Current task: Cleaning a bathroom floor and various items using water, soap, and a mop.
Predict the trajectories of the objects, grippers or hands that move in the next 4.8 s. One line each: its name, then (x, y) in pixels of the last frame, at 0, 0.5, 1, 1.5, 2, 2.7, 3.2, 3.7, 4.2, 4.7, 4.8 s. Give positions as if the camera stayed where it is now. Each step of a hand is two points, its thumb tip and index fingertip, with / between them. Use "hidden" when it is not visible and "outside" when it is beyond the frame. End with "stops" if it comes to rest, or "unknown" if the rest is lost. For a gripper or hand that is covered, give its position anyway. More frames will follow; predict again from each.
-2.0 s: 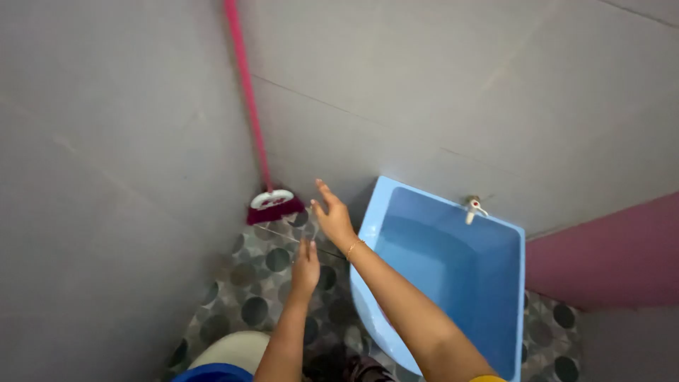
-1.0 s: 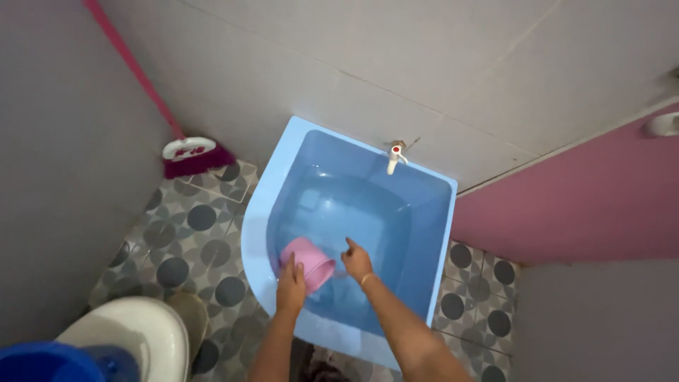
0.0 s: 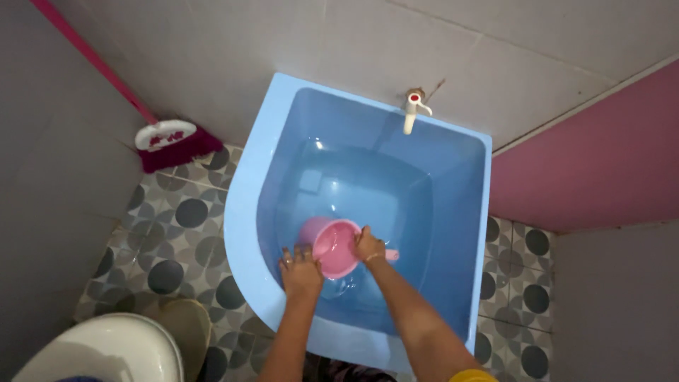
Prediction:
pink plastic water dipper: (334, 246) (368, 219) (332, 247) (311, 251) outside outside outside outside outside outside outside
left hand: (318, 261)/(306, 245) (317, 259)/(301, 242) (316, 257)/(301, 240) (288, 264)/(277, 246) (130, 350)/(100, 336) outside outside outside outside outside outside
right hand: (354, 234)/(363, 235) (377, 248)/(382, 242) (339, 267)/(346, 263) (347, 261)/(352, 269) (216, 319)/(230, 322) outside outside outside outside outside outside

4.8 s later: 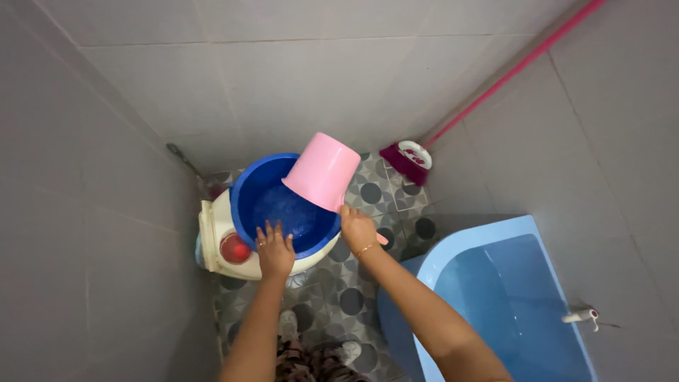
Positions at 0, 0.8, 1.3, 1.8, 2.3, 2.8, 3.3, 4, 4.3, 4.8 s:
pink plastic water dipper: (321, 172) (500, 281) (483, 331) (448, 306) (506, 279) (417, 202) (316, 180) (310, 166) (307, 162) (294, 164)
left hand: (290, 235)/(277, 220) (420, 261)/(417, 240) (460, 293)/(461, 276) (461, 292)/(464, 274) (468, 278)/(470, 257) (356, 215)/(350, 194) (249, 211)/(238, 193) (245, 211)/(234, 193) (246, 212)/(235, 194) (249, 211)/(240, 194)
right hand: (344, 218)/(344, 213) (486, 313)/(484, 312) (468, 346)/(462, 346) (435, 321)/(438, 323) (498, 312)/(490, 318) (428, 253)/(424, 250) (332, 217)/(334, 206) (323, 208)/(327, 201) (323, 205)/(327, 202) (318, 213)/(316, 206)

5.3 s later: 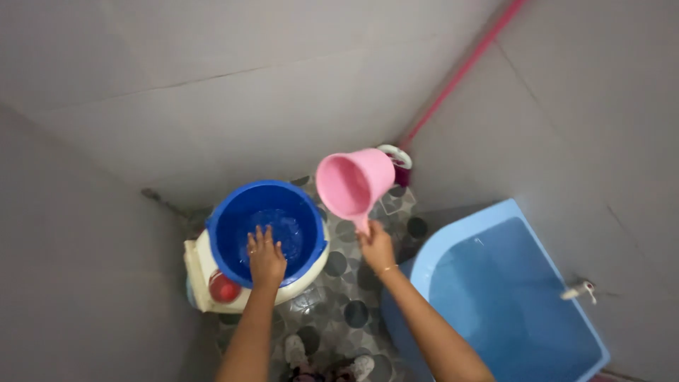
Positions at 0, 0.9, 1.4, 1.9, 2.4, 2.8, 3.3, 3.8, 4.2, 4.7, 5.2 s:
pink plastic water dipper: (353, 183) (477, 318) (434, 313) (459, 291) (441, 246) (348, 217) (302, 221) (300, 206) (296, 199) (279, 197) (298, 203)
left hand: (279, 242)/(267, 225) (464, 290)/(465, 272) (466, 294)/(466, 275) (467, 287)/(466, 268) (427, 249)/(423, 228) (312, 242)/(301, 223) (239, 258)/(224, 241) (229, 259)/(215, 244) (231, 258)/(217, 243) (232, 258)/(219, 243) (243, 254)/(230, 236)
right hand: (358, 230)/(365, 223) (478, 346)/(479, 342) (442, 335)/(445, 327) (483, 326)/(475, 329) (472, 302)/(471, 303) (379, 270)/(377, 269) (319, 260)/(321, 246) (307, 250)/(311, 238) (304, 249)/(307, 237) (297, 249)/(298, 244) (307, 254)/(311, 243)

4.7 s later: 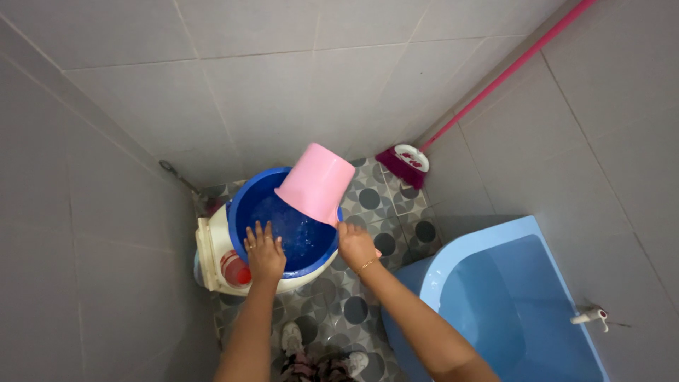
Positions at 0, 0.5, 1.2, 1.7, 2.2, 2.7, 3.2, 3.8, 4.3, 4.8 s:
pink plastic water dipper: (315, 185) (332, 191) (468, 262) (427, 301) (422, 313) (437, 319) (441, 327) stops
clear bottle of red liquid soap: (236, 267) (236, 267) (236, 267) (236, 267) (236, 267) (236, 267) (236, 267) (236, 267) (236, 267) (180, 276)
small red bottle cap: (243, 276) (243, 276) (243, 276) (243, 276) (243, 276) (243, 276) (243, 276) (243, 276) (243, 276) (196, 287)
left hand: (279, 237)/(267, 221) (291, 234)/(279, 216) (456, 270)/(458, 250) (460, 300)/(462, 282) (468, 300)/(469, 281) (471, 295)/(473, 275) (415, 253)/(414, 227) (246, 246)/(233, 226) (163, 298)/(146, 281) (163, 308)/(142, 292)
right hand: (341, 234)/(341, 230) (354, 239)/(358, 229) (507, 320)/(500, 311) (472, 329)/(465, 328) (475, 319)/(488, 316) (480, 316)/(490, 310) (429, 260)/(442, 245) (267, 252)/(272, 225) (194, 300)/(176, 273) (182, 283)/(174, 275)

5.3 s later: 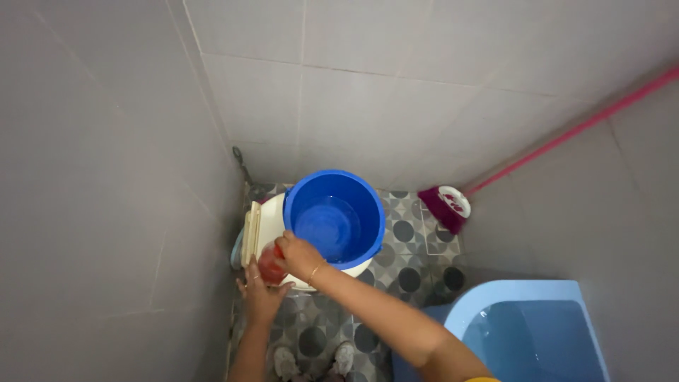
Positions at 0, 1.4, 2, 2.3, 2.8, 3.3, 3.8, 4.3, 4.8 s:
clear bottle of red liquid soap: (272, 265) (347, 257) (349, 244) (355, 244) (370, 235) (422, 207) (435, 204) (446, 199) (442, 197)
small red bottle cap: (279, 251) (364, 209) hidden hidden hidden hidden hidden hidden hidden
left hand: (295, 284)/(251, 255) (375, 283)/(345, 237) (376, 265)/(338, 232) (379, 261)/(342, 233) (377, 255)/(350, 221) (339, 226)/(322, 210) (338, 223)/(325, 206) stops
right hand: (276, 259)/(279, 246) (378, 229)/(376, 228) (355, 292)/(361, 243) (354, 278)/(368, 240) (373, 268)/(389, 231) (424, 236)/(436, 209) (435, 226)/(444, 204) (452, 219)/(457, 202) (446, 218)/(449, 199)

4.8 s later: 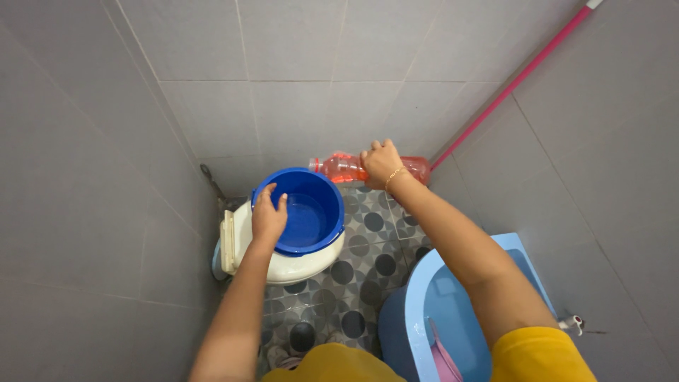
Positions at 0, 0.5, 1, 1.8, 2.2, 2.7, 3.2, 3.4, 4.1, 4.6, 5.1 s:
clear bottle of red liquid soap: (371, 169) (371, 167) (367, 165) (369, 164) (382, 155) (361, 150) (378, 160) (372, 159) (315, 190) (306, 194) (297, 204)
left hand: (284, 194)/(272, 183) (285, 189)/(278, 178) (282, 191)/(278, 179) (279, 191)/(276, 178) (278, 189)/(275, 176) (275, 192)/(271, 179) (273, 193)/(269, 180) (273, 193)/(269, 181) (328, 190)/(297, 163) (322, 188)/(286, 165) (313, 202)/(284, 174)
right hand: (372, 179)/(371, 163) (372, 177)/(372, 162) (367, 174)/(367, 159) (370, 175)/(371, 158) (384, 165)/(384, 150) (358, 162)/(361, 145) (369, 176)/(379, 155) (370, 173)/(381, 150) (312, 203)/(324, 182) (337, 195)/(328, 172) (310, 162)/(303, 146)

